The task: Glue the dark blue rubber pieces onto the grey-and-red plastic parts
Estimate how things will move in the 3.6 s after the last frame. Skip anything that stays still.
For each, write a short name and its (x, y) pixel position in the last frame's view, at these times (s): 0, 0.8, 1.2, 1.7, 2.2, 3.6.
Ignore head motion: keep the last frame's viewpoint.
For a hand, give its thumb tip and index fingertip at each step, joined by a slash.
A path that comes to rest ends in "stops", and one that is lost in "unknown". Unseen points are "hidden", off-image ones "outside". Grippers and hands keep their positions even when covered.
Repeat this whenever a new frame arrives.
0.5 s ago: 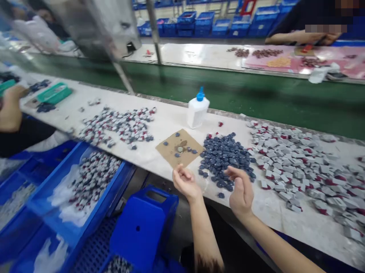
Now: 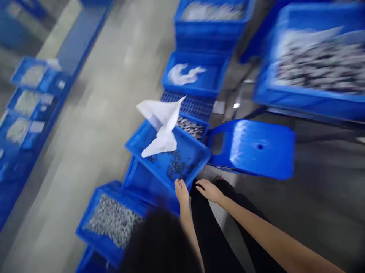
handful of dark blue rubber pieces: (177, 167) (180, 169) (176, 171) (172, 158) hidden hidden
right hand: (193, 185)/(193, 182) (179, 162)/(180, 161) (176, 171)/(177, 171) (170, 148)/(168, 152) unknown

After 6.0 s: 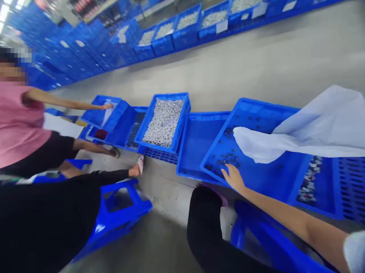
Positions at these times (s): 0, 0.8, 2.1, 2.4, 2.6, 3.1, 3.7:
blue plastic crate with dark pieces: (262, 155) (260, 147) (263, 151) stops
white plastic liner sheet: (308, 130) hidden (344, 167) (344, 167) (344, 167) (344, 167) hidden
handful of dark blue rubber pieces: hidden hidden (231, 157) (230, 156) (231, 144) (232, 149) hidden

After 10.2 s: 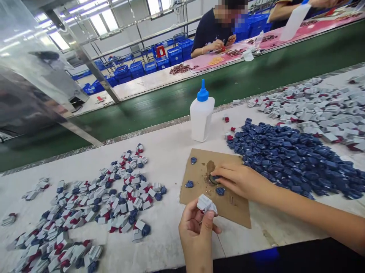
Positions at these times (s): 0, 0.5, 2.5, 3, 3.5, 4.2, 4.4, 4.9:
grey-and-red plastic part: (206, 205) (206, 204) (155, 191) stops
dark blue rubber piece: (214, 178) (218, 197) (158, 196) stops
grey-and-red plastic part: hidden hidden hidden (208, 233) (195, 221) (228, 215) (222, 210) (208, 212)
dark blue rubber piece: hidden hidden hidden hidden hidden (265, 184) (256, 182) (231, 169)
left hand: (213, 207)/(204, 200) (213, 205)/(204, 202) (257, 216)/(262, 202) (223, 235)/(212, 213) (195, 218)/(199, 213) (239, 216)/(225, 208) (231, 212)/(220, 202) (203, 204)/(210, 205)
right hand: (220, 176)/(211, 177) (219, 201)/(216, 197) unknown

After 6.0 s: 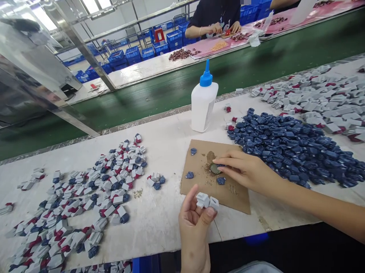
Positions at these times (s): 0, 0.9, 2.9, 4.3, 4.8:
dark blue rubber piece: (217, 167) (222, 191) hidden hidden hidden
left hand: (214, 204)/(198, 188) (218, 203)/(204, 194) (257, 181)/(240, 167) unknown
right hand: (222, 166)/(212, 162) (224, 193)/(218, 187) outside (293, 182)/(287, 185) (281, 178)/(268, 175)

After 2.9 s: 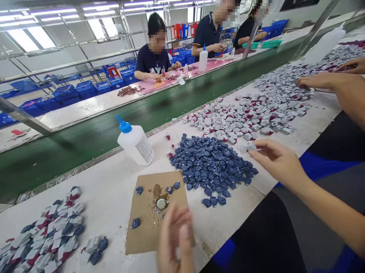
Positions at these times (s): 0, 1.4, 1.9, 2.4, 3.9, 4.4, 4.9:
grey-and-red plastic part: (246, 147) hidden hidden hidden (141, 250) (153, 257) hidden
dark blue rubber piece: hidden hidden (206, 201) (169, 193) (148, 234) (160, 245) hidden
right hand: (249, 151)/(249, 148) (219, 196)/(216, 201) (207, 199)/(200, 198) (181, 203)/(166, 198) (144, 242)/(148, 232) (153, 260)/(157, 254) (242, 139)/(246, 137)

